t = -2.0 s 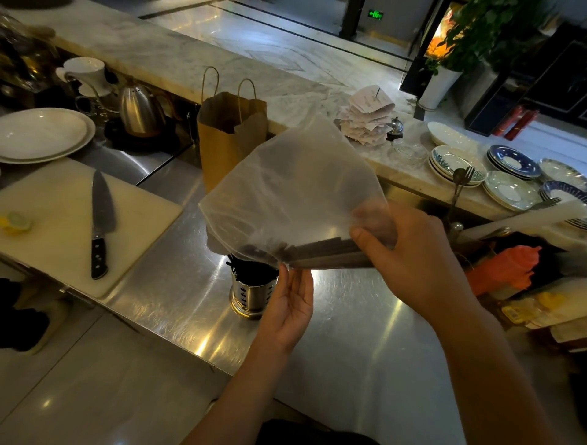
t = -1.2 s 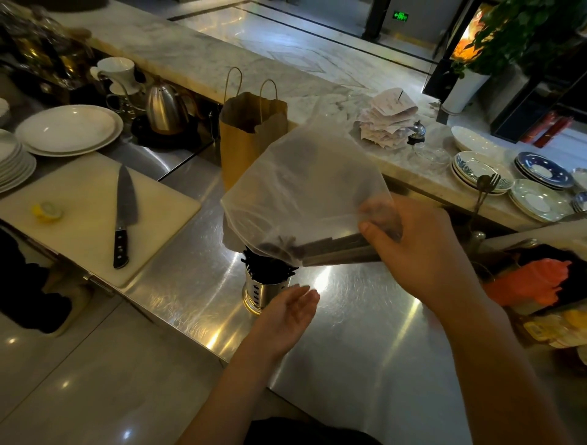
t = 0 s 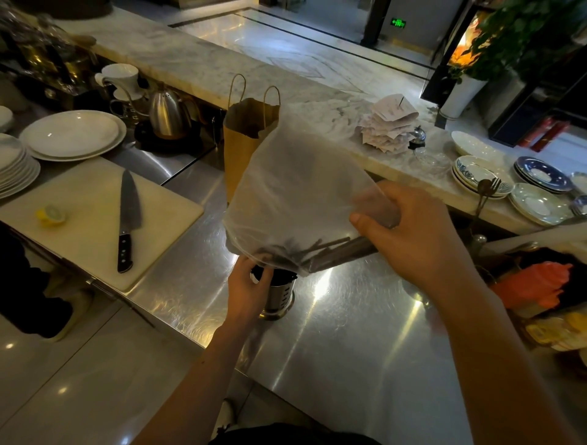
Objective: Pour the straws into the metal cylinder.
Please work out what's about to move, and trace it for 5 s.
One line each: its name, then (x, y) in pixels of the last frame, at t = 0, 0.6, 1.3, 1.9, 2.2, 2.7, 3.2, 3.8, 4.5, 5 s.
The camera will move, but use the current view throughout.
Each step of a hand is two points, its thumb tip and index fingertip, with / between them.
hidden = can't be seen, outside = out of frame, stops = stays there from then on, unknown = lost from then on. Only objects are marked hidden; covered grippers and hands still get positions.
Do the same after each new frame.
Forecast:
clear plastic bag: (303, 197) (293, 185) (296, 190) (304, 188) (303, 188) (294, 187) (292, 186) (299, 187) (292, 185) (296, 190)
large bunch of black straws: (335, 253) (326, 243) (330, 245) (342, 245) (342, 242) (330, 242) (326, 237) (320, 237) (300, 238) (291, 252)
left hand: (273, 261)/(272, 253) (271, 261)/(270, 251) (265, 257)/(269, 246) (274, 260)/(272, 250) (280, 266)/(292, 260) (299, 271)/(288, 274) (295, 271)/(294, 266) (296, 274)/(291, 273) (285, 273)/(292, 265) (286, 261)/(273, 252)
right hand: (354, 210)/(353, 194) (346, 196)/(346, 185) (347, 197)/(347, 183) (359, 197)/(359, 182) (362, 192)/(360, 177) (352, 190)/(348, 184) (347, 188)/(350, 178) (353, 214)/(364, 187) (352, 207)/(359, 176) (355, 205)/(358, 175)

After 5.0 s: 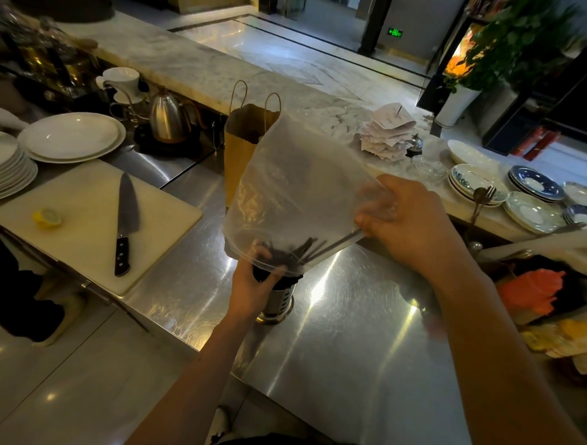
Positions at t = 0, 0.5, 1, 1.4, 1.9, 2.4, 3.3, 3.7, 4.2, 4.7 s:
clear plastic bag: (298, 195) (294, 196) (295, 194) (292, 190) (289, 191) (286, 190) (295, 185) (297, 186) (309, 185) (313, 188)
large bunch of black straws: (292, 257) (285, 260) (284, 262) (282, 263) stops
left hand: (286, 266)/(274, 256) (293, 269)/(281, 254) (299, 269)/(293, 252) (300, 269)/(291, 254) (295, 265)/(288, 253) (293, 256)/(290, 253) (294, 256)/(293, 254) (297, 263)/(295, 262) (303, 269)/(298, 260) (310, 270)/(303, 258)
right hand: (356, 212)/(359, 182) (344, 206)/(344, 181) (352, 179)/(341, 189) (359, 170)/(342, 176) (357, 177)/(339, 178) (361, 175)/(343, 178) (364, 173)/(347, 176) (364, 175)/(348, 178) (373, 173)/(355, 177) (373, 174)/(352, 174)

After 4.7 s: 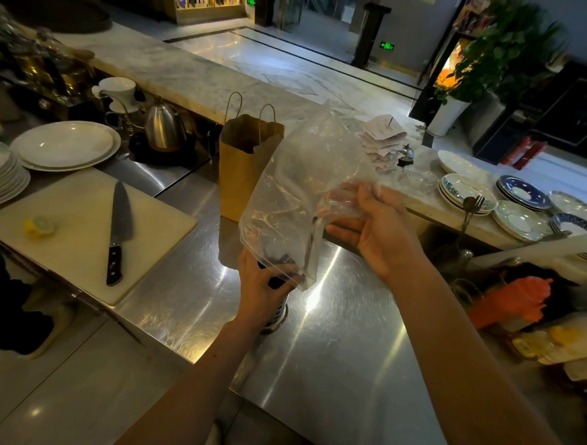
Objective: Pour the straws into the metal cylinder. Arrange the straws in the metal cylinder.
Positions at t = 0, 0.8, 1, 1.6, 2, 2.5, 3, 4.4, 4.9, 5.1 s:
clear plastic bag: (305, 197) (317, 191) (322, 193) (396, 222) (423, 266) (370, 318) (356, 323) stops
large bunch of black straws: (277, 275) (269, 272) (272, 273) (274, 274) (275, 273) (274, 274) (275, 275) (277, 274) (288, 274) (289, 275)
left hand: (304, 278)/(297, 267) (295, 269)/(293, 264) (297, 271)/(294, 265) (270, 278)/(272, 275) (267, 279)/(267, 274) (266, 285)/(266, 279) (267, 286)/(268, 282) (281, 291)/(276, 258) (287, 288)/(274, 257) (288, 297)/(272, 261)
right hand: (364, 184)/(343, 184) (369, 190)/(350, 182) (370, 193)/(353, 186) (439, 255)/(434, 227) (471, 288)/(473, 273) (407, 332)/(400, 323) (372, 323)/(393, 319) (297, 284)/(297, 277) (298, 282)/(316, 254) (294, 301)/(327, 265)

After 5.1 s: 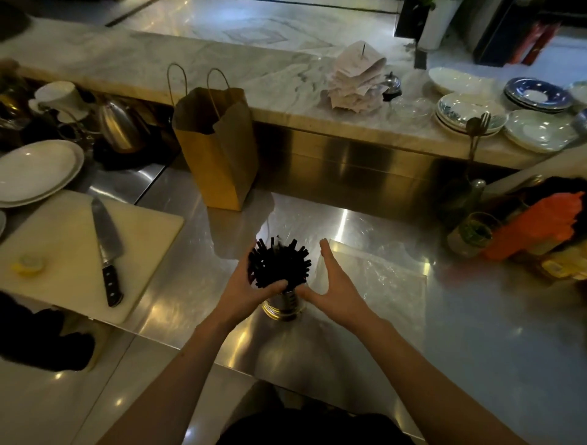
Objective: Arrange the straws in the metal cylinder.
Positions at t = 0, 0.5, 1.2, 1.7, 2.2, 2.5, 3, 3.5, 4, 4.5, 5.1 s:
large bunch of black straws: (279, 263) (276, 263) (267, 253) (259, 255) stops
small bunch of black straws: hidden hidden hidden hidden (332, 227) (284, 239) (230, 236) hidden hidden hidden hidden
small bunch of black straws: hidden hidden hidden hidden hidden hidden hidden hidden hidden (280, 242) (303, 202)
left hand: (285, 284)/(263, 248) (278, 283)/(274, 247) (273, 259)/(279, 238) (265, 251)/(264, 231) (259, 241)/(252, 221) (270, 233)/(264, 221) (245, 230)/(258, 226) (264, 266)/(273, 256) (264, 265)/(271, 253) (263, 260)/(264, 247) (279, 236)/(276, 212)
right hand: (291, 288)/(321, 239) (289, 269)/(298, 248) (289, 257)/(294, 253) (291, 248)/(291, 247) (379, 214)/(376, 212) (339, 246)/(335, 245) (301, 248)/(303, 237) (268, 240)/(267, 232) (274, 236)/(273, 236) (283, 224)/(282, 227) (345, 172)/(339, 169)

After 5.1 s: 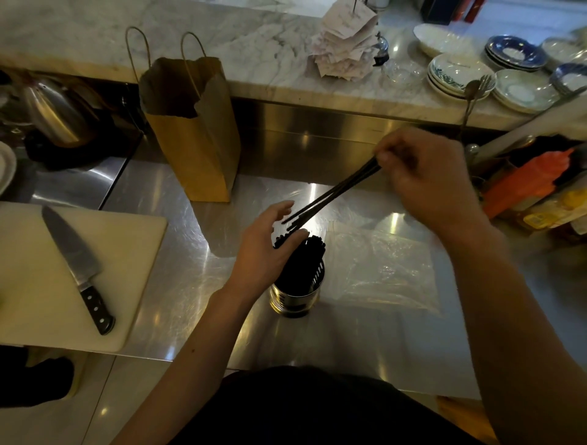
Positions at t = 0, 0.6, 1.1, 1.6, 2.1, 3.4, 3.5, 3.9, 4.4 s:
small bunch of black straws: (335, 192) (337, 182) (290, 207) (263, 228) (275, 257) hidden hidden hidden hidden
small bunch of dark wrapped straws: hidden hidden hidden hidden hidden (305, 227) (305, 227) (309, 229) (345, 186)
left hand: (305, 231)/(296, 204) (304, 221)/(273, 189) (297, 199)/(308, 187) (273, 213)/(289, 205) (293, 246)/(291, 224) (302, 230)/(308, 218) (302, 230)/(308, 221) (300, 231)/(305, 226) (287, 221)/(295, 211)
right hand: (383, 154)/(375, 151) (413, 169)/(406, 163) (340, 233)/(333, 232) (332, 241)/(325, 240) (300, 233)/(295, 217) (305, 214)/(297, 209) (306, 213)/(297, 208) (312, 205)/(307, 204) (400, 144)/(397, 132)

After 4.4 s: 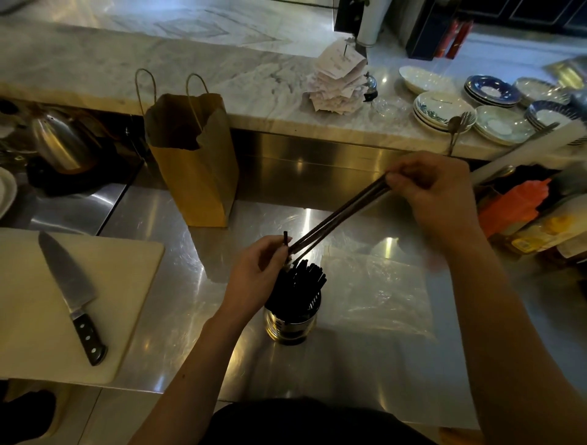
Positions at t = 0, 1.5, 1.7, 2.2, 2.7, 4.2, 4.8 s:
small bunch of dark wrapped straws: (339, 216) (285, 195) (283, 208) (295, 237) (297, 239) (285, 219) (339, 239)
left hand: (285, 248)/(292, 239) (279, 159)/(295, 163) (297, 168)/(314, 175) (313, 207)/(331, 207) (315, 204)/(332, 215) (294, 179)/(308, 182) (360, 220)/(370, 233)
right hand: (390, 177)/(387, 167) (329, 242)/(327, 237) (341, 204)/(336, 191) (314, 169)/(310, 159) (314, 173)/(303, 158) (315, 252)/(321, 250) (337, 187)/(333, 153)

